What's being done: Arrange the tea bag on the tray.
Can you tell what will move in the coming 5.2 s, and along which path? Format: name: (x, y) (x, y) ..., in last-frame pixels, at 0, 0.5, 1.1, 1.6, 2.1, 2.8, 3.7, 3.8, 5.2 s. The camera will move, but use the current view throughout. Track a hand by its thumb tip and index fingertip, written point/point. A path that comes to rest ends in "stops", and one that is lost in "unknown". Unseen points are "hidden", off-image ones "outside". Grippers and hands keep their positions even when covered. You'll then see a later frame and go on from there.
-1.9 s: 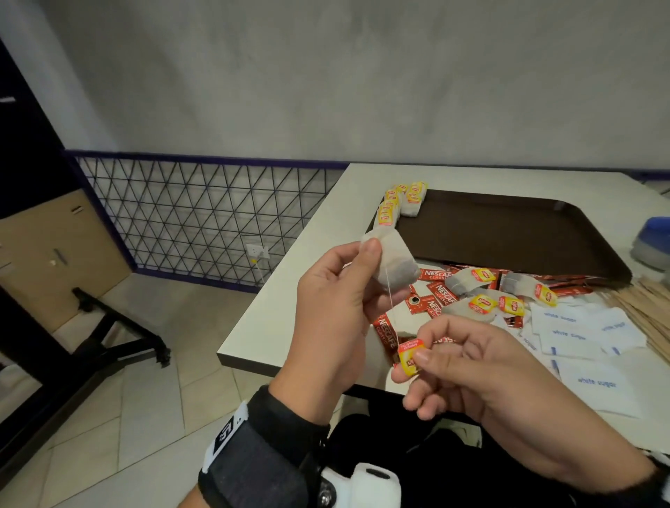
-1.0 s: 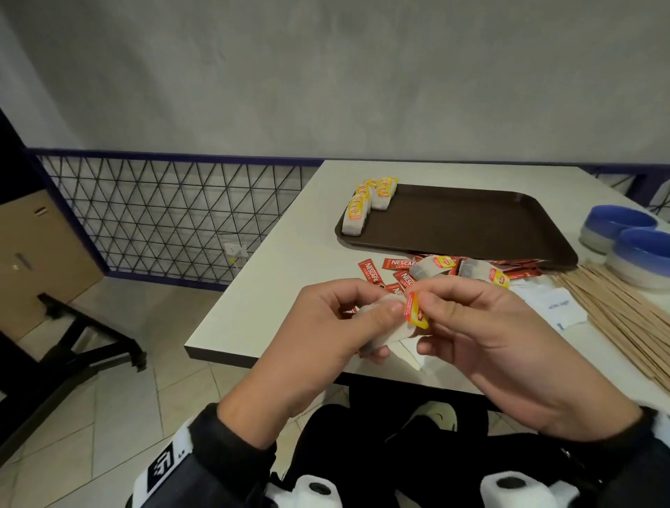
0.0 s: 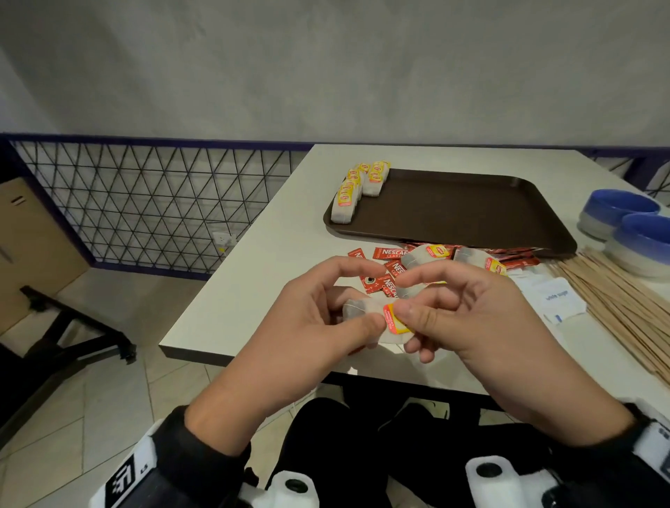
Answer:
tea bag with yellow tag: (377, 318) (386, 300) (387, 290) (386, 291) (387, 302) (390, 295) (388, 300) (388, 301) (375, 302)
left hand: (386, 320)/(387, 272) (372, 309)/(368, 274) (376, 300)/(357, 285) (354, 293)/(361, 270) (352, 291)/(362, 293) (359, 300)/(361, 290) (371, 296)/(357, 287) (373, 300)/(371, 292) (369, 301)/(375, 303)
right hand: (398, 307)/(395, 283) (412, 295)/(419, 286) (414, 285)/(421, 277) (411, 288)/(412, 263) (412, 292)/(396, 278) (416, 289)/(407, 277) (404, 286)/(414, 283) (403, 286)/(411, 285) (386, 295)/(384, 287)

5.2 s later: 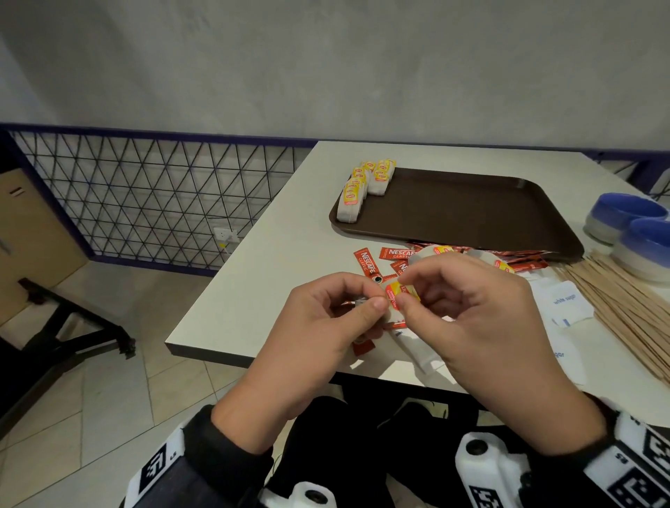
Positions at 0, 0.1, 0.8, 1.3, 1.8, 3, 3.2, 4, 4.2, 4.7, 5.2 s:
tea bag with yellow tag: (387, 304) (386, 301) (367, 294) (383, 182) (379, 189) (379, 188) (379, 188) (379, 188) (379, 188) (379, 188) hidden
tea bag with yellow tag: (431, 251) (431, 251) (431, 251) (431, 251) (431, 251) (422, 244) (419, 267) (428, 295) (427, 297) (401, 274) (316, 274)
tea bag with yellow tag: hidden hidden hidden (430, 290) (430, 290) (430, 290) (430, 290) (427, 300) (425, 301) (401, 278) (316, 277)
left hand: (380, 303)/(386, 305) (383, 301)/(385, 303) (374, 289)/(367, 267) (306, 263)/(305, 266) (310, 261)/(306, 269) (297, 267)/(305, 270) (297, 266)/(304, 270) (294, 264)/(300, 271) (296, 265)/(302, 271) (319, 274)/(318, 265) (322, 285)/(331, 284)
right hand: (398, 297)/(396, 288) (398, 295)/(395, 283) (381, 291)/(377, 293) (388, 176)/(388, 173) (379, 183)/(382, 180) (425, 235)/(429, 231) (425, 257)/(420, 251) (433, 288)/(433, 279) (430, 286)/(435, 280) (393, 272)/(392, 258) (308, 263)/(300, 245)

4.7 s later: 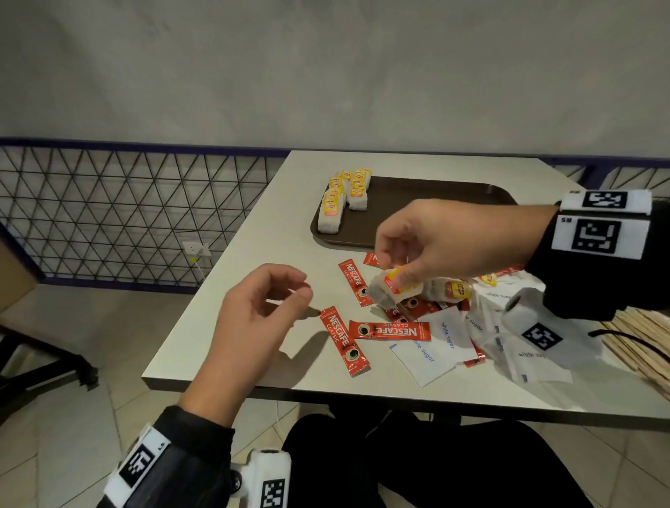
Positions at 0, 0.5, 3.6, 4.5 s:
tea bag with yellow tag: (393, 287) (303, 290) (353, 198) (364, 199)
tea bag with yellow tag: (393, 291) (305, 295) (354, 197) hidden
tea bag with yellow tag: (483, 279) (483, 279) (483, 279) (465, 269)
left hand: (309, 291)/(307, 282) (312, 302)/(321, 300) (297, 275)/(295, 282) (288, 290)/(297, 292)
right hand: (385, 285)/(383, 271) (296, 281)/(287, 262) (360, 202)/(363, 196) (469, 281)/(478, 269)

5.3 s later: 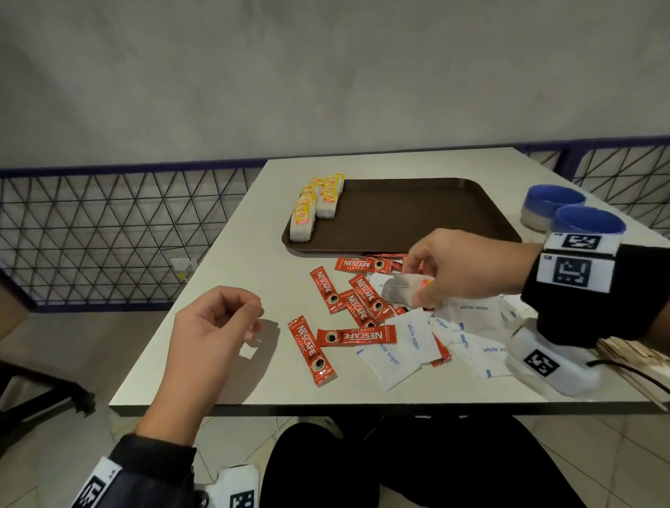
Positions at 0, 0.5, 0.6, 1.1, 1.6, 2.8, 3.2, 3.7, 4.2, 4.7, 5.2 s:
tea bag with yellow tag: (406, 289) (400, 291) (399, 292) (379, 278) (371, 288) (322, 198) (324, 203) (322, 203) stops
tea bag with yellow tag: (406, 293) (402, 294) (400, 294) (383, 280) (374, 292) (327, 206) (328, 212) (326, 212) (326, 213) hidden hidden
left hand: (255, 306)/(261, 308) (257, 306)/(265, 307) (261, 308)/(267, 310) (293, 293)/(293, 285) (372, 311)/(368, 297) (310, 231)/(303, 228) (298, 232)/(295, 220) (301, 233)/(300, 220) (302, 232)/(300, 222) stops
right hand: (406, 300)/(403, 283) (412, 306)/(419, 291) (413, 307)/(418, 290) (382, 290)/(371, 266) (362, 314)/(336, 268) (335, 208)/(336, 201) (332, 215)/(338, 211) (338, 213)/(339, 198) (334, 212)/(335, 207) (333, 213)/(326, 207) (331, 217)/(338, 214)

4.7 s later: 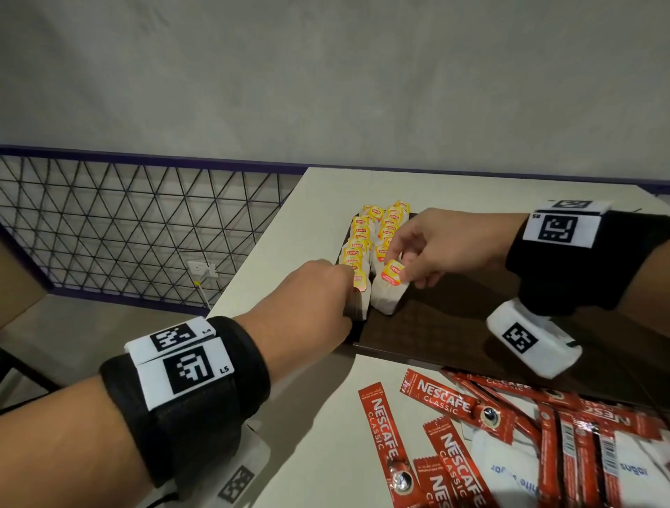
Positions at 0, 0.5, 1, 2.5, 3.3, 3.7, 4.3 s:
tea bag with yellow tag: (388, 288) (385, 275) stops
right hand: (399, 278)/(389, 266) (395, 282)/(403, 275) (393, 280)/(400, 284) (407, 238)/(400, 238) (384, 290)/(402, 292) (374, 294)/(397, 290) (365, 301)/(379, 305)

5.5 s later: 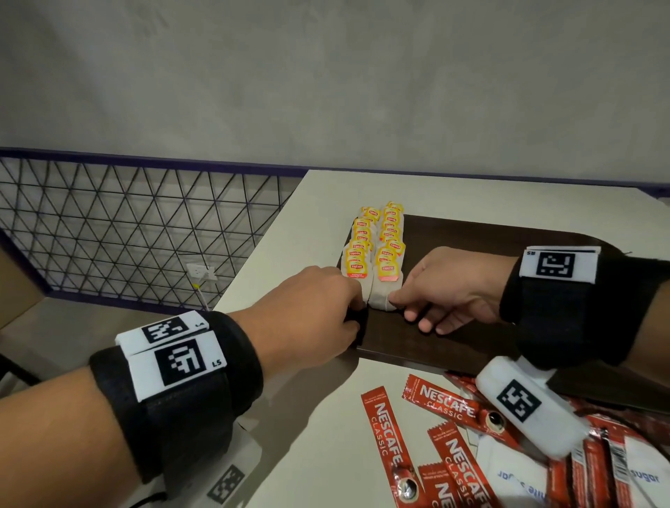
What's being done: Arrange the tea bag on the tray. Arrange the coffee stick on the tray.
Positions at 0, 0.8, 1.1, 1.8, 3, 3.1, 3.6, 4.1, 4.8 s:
left hand: (357, 318)/(362, 310) (387, 362)/(377, 342) outside outside outside outside outside outside outside
right hand: (389, 298)/(396, 309) (466, 341)/(483, 353) outside outside outside outside outside outside outside

